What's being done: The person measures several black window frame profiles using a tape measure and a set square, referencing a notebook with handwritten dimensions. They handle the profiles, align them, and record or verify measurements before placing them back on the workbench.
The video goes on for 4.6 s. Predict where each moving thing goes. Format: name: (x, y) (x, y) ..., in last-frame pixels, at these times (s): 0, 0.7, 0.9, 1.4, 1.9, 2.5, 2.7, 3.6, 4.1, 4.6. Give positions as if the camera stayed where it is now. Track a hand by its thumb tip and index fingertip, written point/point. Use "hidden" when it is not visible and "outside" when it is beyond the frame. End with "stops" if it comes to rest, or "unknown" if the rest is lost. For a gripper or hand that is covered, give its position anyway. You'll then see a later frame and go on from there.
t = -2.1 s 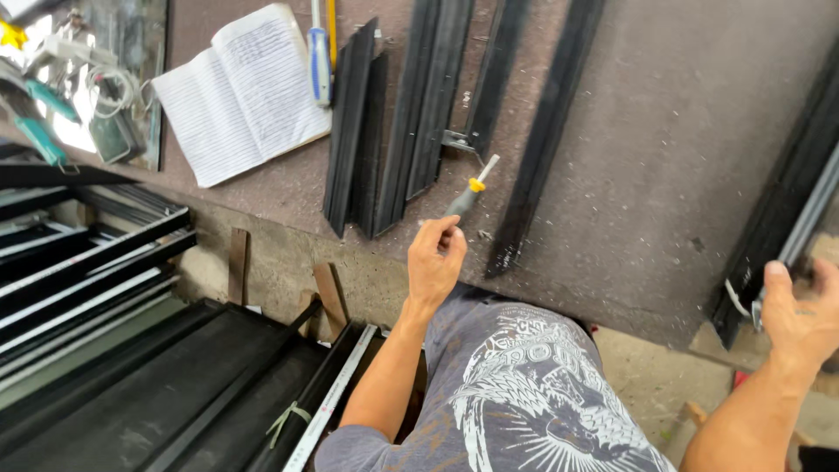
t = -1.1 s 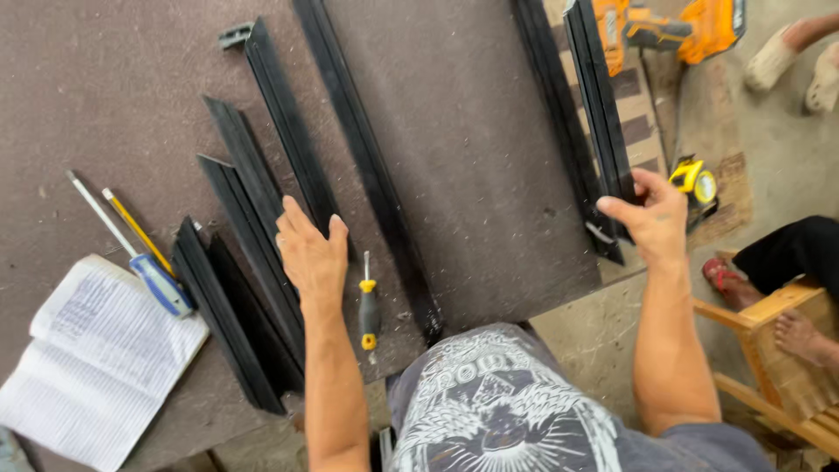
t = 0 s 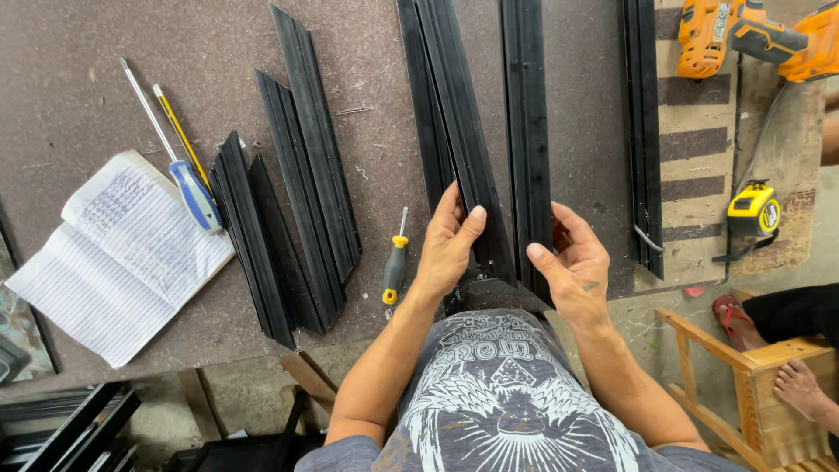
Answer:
black frame profile with metal corner brackets: (463, 131) (505, 123) (509, 129) (540, 134) (550, 121) (542, 133) (539, 133) (524, 97) (506, 193) (509, 183)
plain black mitred frame profile: (527, 131) (551, 120) (520, 128) (533, 112) (539, 100) (537, 139) (531, 142) (522, 82) (539, 157) (547, 151)
left hand: (481, 208)/(475, 173) (496, 221)/(492, 184) (499, 218)/(496, 180) (510, 228)/(507, 180) (517, 231)/(518, 181) (508, 191)/(502, 153) (502, 178)/(497, 144) (504, 204)/(496, 163) (518, 137)/(480, 36) (533, 147)/(493, 45)
right hand: (532, 244)/(547, 203) (548, 247)/(561, 207) (535, 244)/(541, 208) (537, 241)/(545, 201) (539, 238)/(547, 199) (540, 210)/(540, 172) (537, 196)/(545, 159) (538, 218)/(544, 176) (550, 250)/(558, 215) (552, 247)/(562, 214)

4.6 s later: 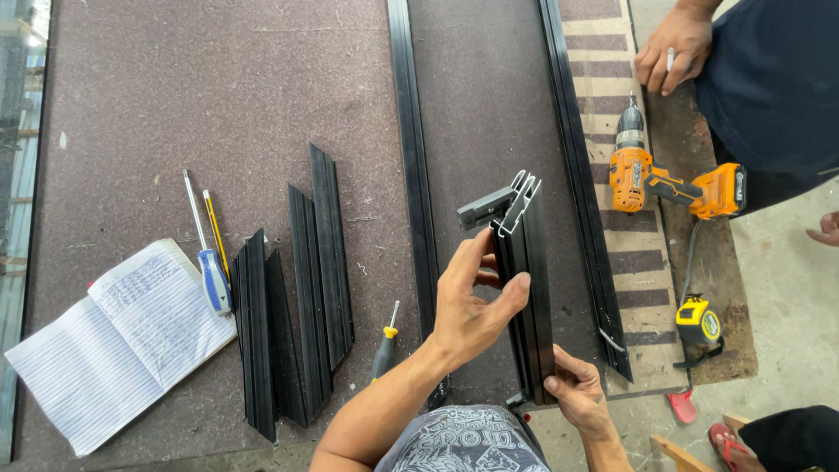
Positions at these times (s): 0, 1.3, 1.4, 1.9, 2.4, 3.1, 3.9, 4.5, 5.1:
black frame profile with metal corner brackets: (516, 299) (511, 330) (509, 329) (487, 299) (394, 269) (408, 252) (366, 275) (394, 287) outside
plain black mitred frame profile: (535, 294) (531, 316) (528, 316) (502, 289) (414, 267) (423, 248) (417, 237) (438, 236) (438, 236)
left hand: (528, 281)/(499, 223) (502, 273)/(486, 240) (503, 277)/(485, 243) (508, 308)/(477, 266) (412, 274)/(390, 245) (422, 263)/(397, 241) (356, 288)/(357, 264) (386, 310)/(383, 281) (446, 401)/(431, 370)
right hand: (549, 384)/(553, 352) (561, 418)/(554, 384) (563, 421)/(557, 389) (521, 371)/(521, 341) outside/(688, 459) (546, 423)/(547, 401) (415, 330)/(433, 286) (404, 355)/(409, 321) outside/(571, 468)

